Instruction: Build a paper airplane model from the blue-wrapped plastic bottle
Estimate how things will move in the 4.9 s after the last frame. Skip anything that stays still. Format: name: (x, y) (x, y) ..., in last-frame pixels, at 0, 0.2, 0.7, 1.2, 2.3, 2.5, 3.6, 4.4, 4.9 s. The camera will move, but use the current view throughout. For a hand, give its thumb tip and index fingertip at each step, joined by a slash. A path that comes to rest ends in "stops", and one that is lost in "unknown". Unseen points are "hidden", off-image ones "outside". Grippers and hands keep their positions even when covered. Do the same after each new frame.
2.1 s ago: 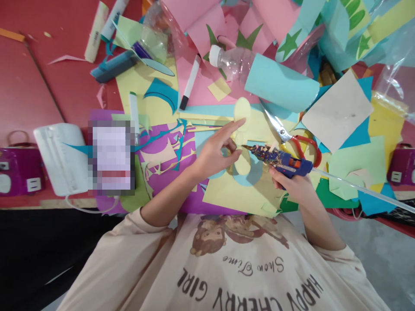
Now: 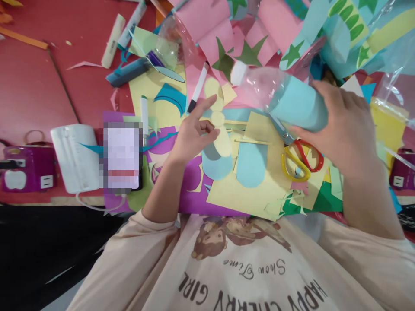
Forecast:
blue-wrapped plastic bottle: (284, 97) (296, 137) (292, 165) (291, 165) (286, 161) (286, 161) stops
yellow paper propeller: (217, 118) (228, 128) (241, 141) (242, 144) (244, 143) (244, 143) (243, 144) (247, 132) (248, 129)
left hand: (218, 131)/(218, 97) (228, 142)/(233, 107) (239, 155)/(249, 122) (239, 158)/(251, 124) (236, 156)/(254, 129) (236, 156)/(254, 129) (237, 157)/(253, 131) (235, 141)/(249, 136) (237, 146)/(249, 135)
right hand: (288, 127)/(310, 87) (306, 156)/(318, 125) (299, 180)/(311, 155) (298, 179)/(310, 155) (295, 176)/(308, 152) (295, 176)/(307, 152) (298, 176)/(307, 151) (292, 176)/(304, 152) (292, 177)/(303, 152)

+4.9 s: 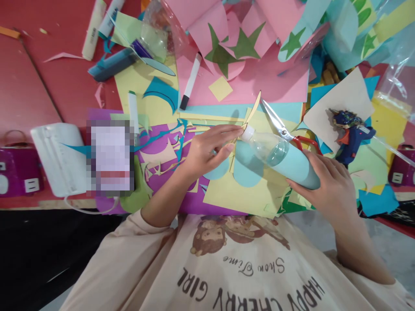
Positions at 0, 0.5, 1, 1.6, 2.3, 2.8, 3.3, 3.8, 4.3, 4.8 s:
blue-wrapped plastic bottle: (283, 157) (281, 159) (279, 160) (282, 155) (282, 153) (281, 154) (278, 155) (281, 158) (278, 159) (267, 171)
yellow paper propeller: (244, 127) (243, 129) (244, 129) (247, 123) (247, 122) (245, 123) (244, 125) (250, 124) (247, 127) (228, 149)
left hand: (233, 145)/(246, 134) (231, 142)/(246, 132) (230, 140)/(247, 129) (230, 136)/(244, 129) (229, 137)/(243, 130) (234, 143)/(245, 129) (235, 145)/(246, 128) (231, 153)/(249, 125) (233, 148)/(251, 126) (209, 139)/(239, 106)
right hand: (291, 176)/(303, 151) (289, 176)/(301, 154) (289, 175)/(302, 153) (288, 172)/(303, 150) (289, 173)/(304, 148) (288, 172)/(302, 150) (289, 173)/(301, 151) (289, 176)/(309, 154) (285, 177)/(303, 155) (284, 183)/(288, 163)

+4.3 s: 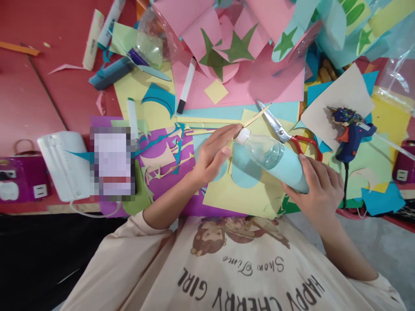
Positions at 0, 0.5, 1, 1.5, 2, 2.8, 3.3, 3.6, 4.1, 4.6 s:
blue-wrapped plastic bottle: (276, 159) (265, 172) (265, 173) (265, 173) (276, 166) (276, 165) (273, 172) (263, 160) (257, 96) (268, 78)
yellow paper propeller: (241, 130) (223, 151) (222, 153) (223, 154) (237, 140) (238, 142) (224, 179) (227, 197) (197, 98) (211, 62)
left hand: (228, 150)/(245, 128) (203, 143)/(233, 109) (213, 156)/(242, 114) (212, 158)/(244, 117) (220, 163)/(248, 123) (241, 172)/(253, 126) (201, 124)/(226, 124) (232, 139)/(236, 136) (226, 145)/(222, 139) (211, 121)/(206, 126)
right hand: (284, 177)/(300, 155) (282, 183)/(286, 163) (279, 182)/(283, 163) (278, 182)/(281, 163) (286, 181)/(297, 156) (285, 181)/(299, 156) (294, 175)/(289, 157) (287, 153)/(265, 146) (275, 109)/(275, 74) (252, 143)/(254, 142)

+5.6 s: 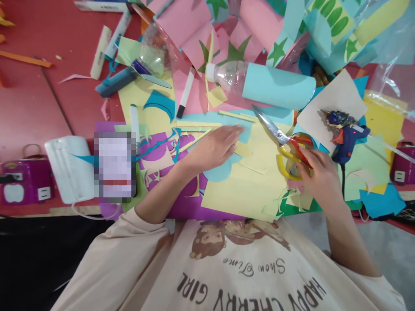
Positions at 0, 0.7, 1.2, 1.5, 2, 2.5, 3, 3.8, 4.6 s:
small rounded yellow paper piece: hidden (237, 144) (242, 133) (241, 133) (239, 137) (240, 138) stops
left hand: (236, 145)/(245, 135) (240, 134)/(237, 133) (234, 134)/(234, 122) (234, 135)/(235, 123) (235, 135)/(235, 128) (235, 135)/(236, 129) (234, 135)/(235, 129) (237, 136)/(238, 128) (237, 137)/(234, 137)
right hand: (300, 162)/(298, 147) (232, 141)/(238, 135) (240, 135)/(247, 119) (241, 136)/(246, 119) (239, 137)/(243, 127) (241, 136)/(243, 128) (240, 136)/(242, 127) (240, 140)/(241, 130) (237, 143)/(239, 128)

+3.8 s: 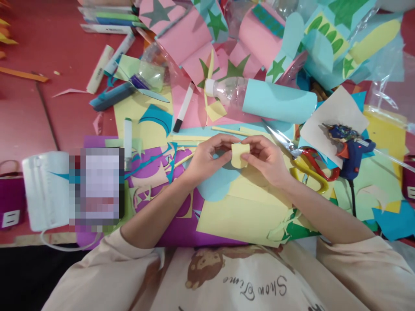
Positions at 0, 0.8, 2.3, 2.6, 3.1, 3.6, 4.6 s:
left hand: (237, 152)/(238, 142) (238, 152)/(234, 152) (236, 148)/(227, 158) (235, 148)/(227, 159) stops
right hand: (241, 155)/(242, 145) (238, 159)/(240, 142) (242, 149)/(251, 161) stops

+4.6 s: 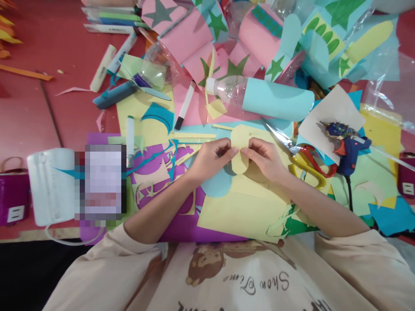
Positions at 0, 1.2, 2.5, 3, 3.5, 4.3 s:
small rounded yellow paper piece: (240, 149) (235, 142) (241, 156) stops
right hand: (239, 149)/(252, 158) (238, 153)/(249, 146) (243, 149)/(247, 147) (248, 142)/(250, 150) (248, 140)/(252, 151) (249, 140)/(254, 151)

